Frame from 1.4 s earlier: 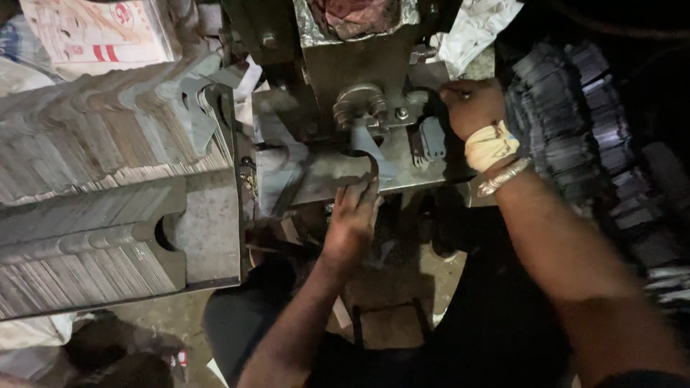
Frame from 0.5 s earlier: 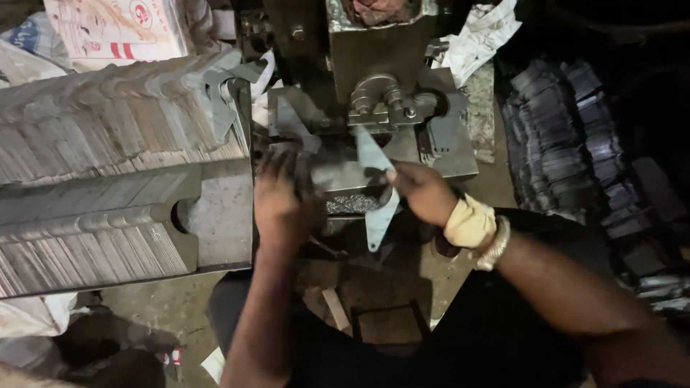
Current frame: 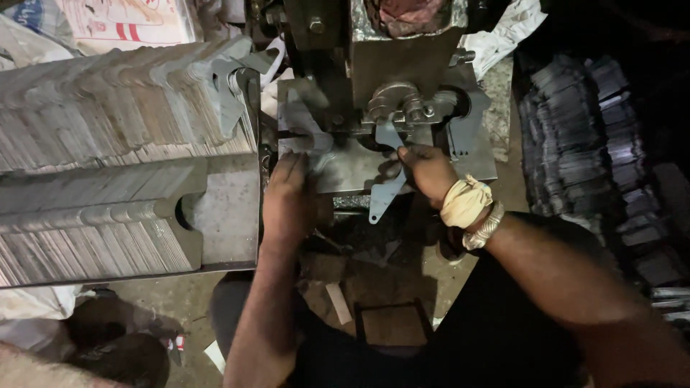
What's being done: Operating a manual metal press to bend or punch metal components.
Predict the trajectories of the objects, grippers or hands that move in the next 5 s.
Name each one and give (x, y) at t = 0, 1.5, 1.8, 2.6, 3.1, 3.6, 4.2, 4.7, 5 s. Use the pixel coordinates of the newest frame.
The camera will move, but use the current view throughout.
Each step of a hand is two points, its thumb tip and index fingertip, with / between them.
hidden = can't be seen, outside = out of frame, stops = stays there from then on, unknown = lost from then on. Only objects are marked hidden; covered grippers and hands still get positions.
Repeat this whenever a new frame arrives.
flat notched metal plate: (401, 165) (463, 102) (475, 108) (475, 108) (475, 108) (475, 108) hidden hidden hidden
flat notched metal plate: (320, 142) (401, 157) (403, 164) (404, 179) (403, 163) (415, 171) (467, 100) (476, 109) (476, 109)
flat notched metal plate: hidden (316, 143) (316, 143) (316, 143) (325, 139) (390, 167) (398, 154) (400, 164) (382, 207)
left hand: (309, 182)/(302, 154) (386, 200)/(392, 178) (390, 194)/(391, 172) (316, 177)/(312, 152) (314, 174)/(316, 151) (378, 204)/(386, 178) (390, 195)/(392, 168) (391, 197)/(393, 174) (376, 210)/(371, 193)
right hand: (401, 149)/(394, 160) (468, 85)/(478, 74) (427, 154)/(427, 137) (405, 165)/(392, 177) (400, 149)/(389, 160) (416, 157)/(418, 161) (469, 85)/(477, 80) (425, 175)/(412, 149) (405, 203)/(394, 187)

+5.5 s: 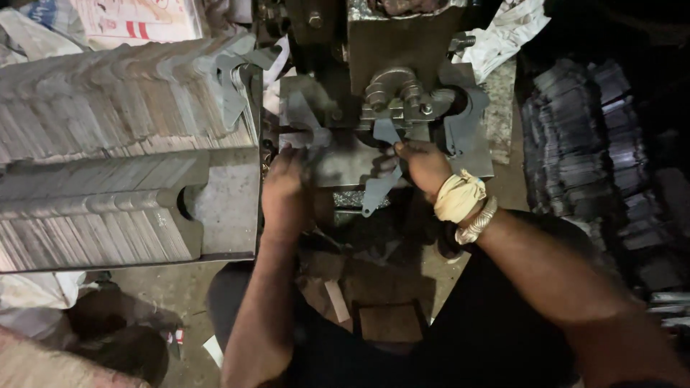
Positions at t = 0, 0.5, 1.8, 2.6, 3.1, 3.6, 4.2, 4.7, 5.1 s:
flat notched metal plate: (398, 160) (395, 162) hidden (472, 102) (472, 102) (472, 102) (472, 102) hidden hidden
flat notched metal plate: (318, 137) (311, 137) (396, 157) (403, 162) (401, 163) (441, 168) (486, 116) (466, 105) (473, 103)
flat notched metal plate: hidden hidden (319, 136) (319, 136) (319, 136) (310, 129) (402, 154) (406, 155) (398, 158)
left hand: (305, 176)/(308, 152) (301, 174)/(309, 154) (384, 192)/(386, 169) (312, 175)/(305, 147) (309, 171)/(309, 151) (296, 159)/(294, 145) (391, 184)/(392, 164) (397, 190)/(395, 166) (390, 190)/(390, 173)
right hand: (396, 144)/(385, 154) (396, 148)/(389, 153) (450, 108)/(451, 94) (402, 147)/(398, 160) (402, 150)/(394, 159) (444, 163)/(444, 162) (498, 111)/(497, 108) (467, 90)/(485, 82) (406, 189)/(391, 162)

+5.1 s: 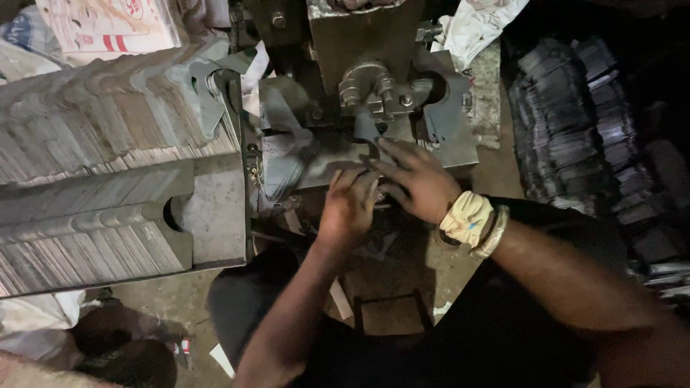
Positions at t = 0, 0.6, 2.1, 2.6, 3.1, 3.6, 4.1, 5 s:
flat notched metal plate: (379, 156) (386, 157) (455, 90) (455, 92) (455, 92) (455, 92) hidden hidden
flat notched metal plate: (301, 138) (301, 138) (387, 152) (374, 158) (389, 161) (390, 153) (446, 135) (451, 94)
flat notched metal plate: hidden hidden (302, 137) (302, 137) (302, 137) (302, 137) (383, 159) (388, 160)
left hand: (377, 188)/(375, 171) (297, 179)/(286, 152) (372, 195)/(377, 165) (372, 201)/(374, 179) (299, 174)/(293, 156) (302, 172)/(295, 146) (370, 202)/(376, 175) (383, 194)/(385, 173)
right hand: (394, 186)/(376, 159) (387, 142)/(388, 154) (449, 71)/(462, 64) (385, 186)/(368, 166) (392, 146)/(383, 159) (391, 140)/(383, 152) (456, 128)/(457, 122) (419, 166)/(405, 141)

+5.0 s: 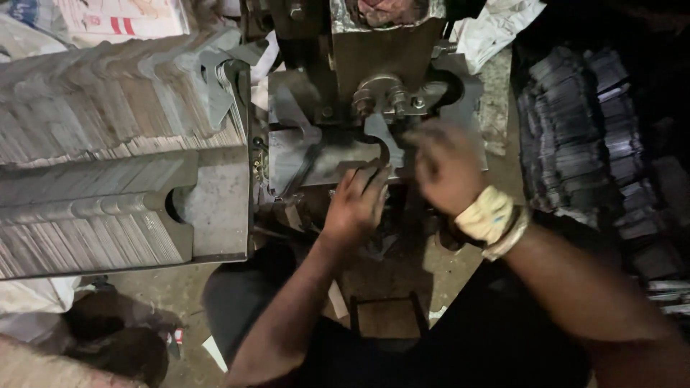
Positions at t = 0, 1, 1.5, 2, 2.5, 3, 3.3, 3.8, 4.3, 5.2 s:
flat notched metal plate: (394, 154) (390, 150) (393, 161) (480, 97) (465, 89) (465, 89) (465, 89) (465, 89) (465, 89) hidden
flat notched metal plate: (308, 135) (308, 135) (367, 165) (395, 151) (392, 148) (376, 209) (392, 164) (390, 155) (444, 145) (464, 90)
flat notched metal plate: hidden hidden hidden (304, 134) (304, 134) (304, 134) (304, 134) (307, 131) (389, 153) (386, 147)
left hand: (386, 189)/(389, 167) (298, 164)/(294, 143) (347, 198)/(353, 178) (386, 184)/(383, 164) (381, 189)/(379, 162) (362, 209)/(357, 184) (297, 175)/(288, 149) (306, 177)/(295, 147) (376, 198)/(378, 174) (377, 184)/(374, 161)
right hand: (424, 161)/(411, 135) (391, 134)/(382, 145) (399, 147)/(399, 147) (495, 76)/(495, 77) (478, 69)/(495, 64) (387, 203)/(375, 186) (397, 151)/(396, 155) (391, 140)/(385, 145) (453, 138)/(453, 134) (467, 59)/(476, 54)

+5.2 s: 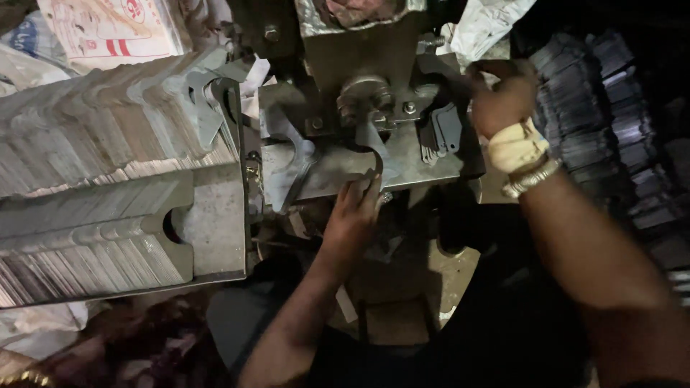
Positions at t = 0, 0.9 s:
flat notched metal plate: (387, 163) (396, 205)
left hand: (379, 200)/(375, 178) (333, 201)/(313, 179)
right hand: (464, 76)/(473, 71) (393, 215)/(390, 196)

